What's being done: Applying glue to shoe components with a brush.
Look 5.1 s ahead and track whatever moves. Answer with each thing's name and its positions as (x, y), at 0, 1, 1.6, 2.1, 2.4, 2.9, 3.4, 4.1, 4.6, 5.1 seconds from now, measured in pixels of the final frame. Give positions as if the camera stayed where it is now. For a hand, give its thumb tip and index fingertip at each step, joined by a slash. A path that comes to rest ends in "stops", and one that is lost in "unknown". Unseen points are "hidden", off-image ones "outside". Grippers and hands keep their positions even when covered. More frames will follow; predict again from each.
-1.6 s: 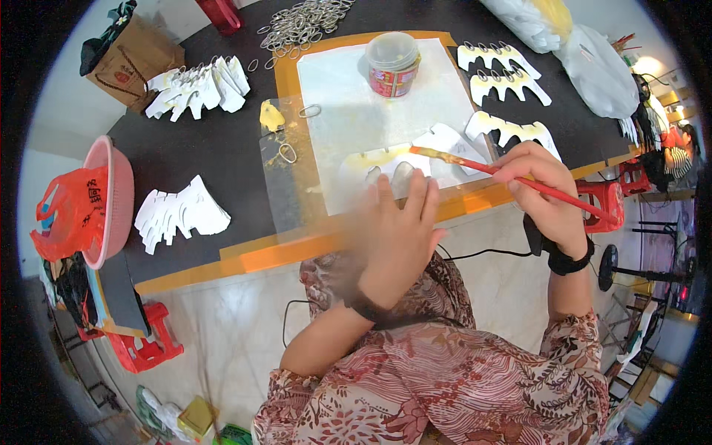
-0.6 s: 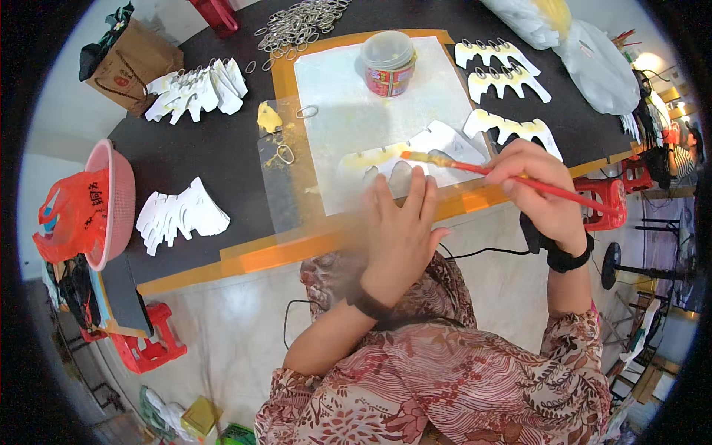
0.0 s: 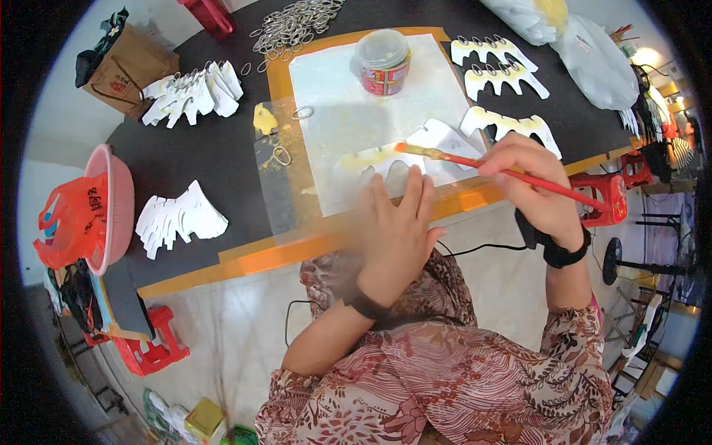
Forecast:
red-handled glue brush: (501, 171) (514, 155) (513, 165) (517, 174) (536, 146) (473, 176) (442, 197) (442, 219) (468, 166) (475, 174)
left hand: (438, 230)/(427, 180) (438, 230)/(426, 180) (436, 231)/(424, 181) (435, 231)/(424, 181) (437, 236)/(429, 179) (409, 233)/(380, 189) (404, 237)/(377, 195) stops
right hand: (499, 179)/(487, 171) (520, 155)/(513, 151) (520, 173)/(514, 169) (521, 190)/(513, 187) (562, 169)/(556, 157) (491, 185)/(482, 174) (451, 211)/(445, 200) (448, 223)/(440, 215) (459, 166)/(449, 161) (459, 174)/(452, 171)

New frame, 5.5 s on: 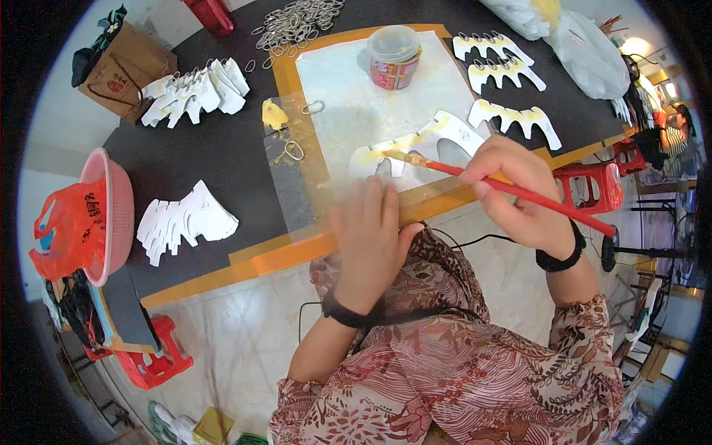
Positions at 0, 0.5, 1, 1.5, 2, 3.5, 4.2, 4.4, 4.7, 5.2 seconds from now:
red-handled glue brush: (500, 186) (490, 203) (506, 172) (498, 178) (501, 182) (488, 201) (509, 174) (515, 172) (516, 157) (532, 142)
left hand: (415, 227)/(390, 188) (423, 214)/(398, 176) (421, 214)/(396, 176) (423, 214)/(398, 175) (426, 218)/(397, 176) (425, 217)/(398, 176) (430, 215)/(402, 177) (437, 212)/(402, 175) (442, 212)/(416, 172) (458, 220)/(440, 174)
right hand: (479, 185)/(476, 178) (476, 200)/(470, 192) (485, 173)/(483, 170) (483, 179)/(479, 173) (485, 181)/(480, 175) (489, 208)/(475, 195) (499, 175)/(491, 169) (506, 175)/(499, 169) (513, 156)/(501, 153) (524, 143)/(512, 142)

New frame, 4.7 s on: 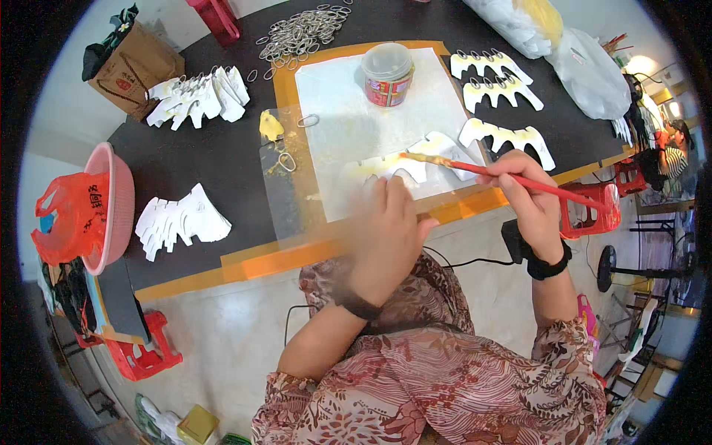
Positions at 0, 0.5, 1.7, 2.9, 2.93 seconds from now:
red-handled glue brush: (504, 177) (521, 163) (511, 196) (517, 190) (516, 191)
left hand: (431, 228)/(406, 187) (446, 236)/(430, 190) (445, 237)/(427, 193) (441, 232)/(426, 189) (440, 232)/(426, 189)
right hand: (501, 176)/(490, 172) (513, 164)/(501, 162) (512, 205)/(503, 197) (514, 194)/(504, 187) (514, 193)/(504, 186)

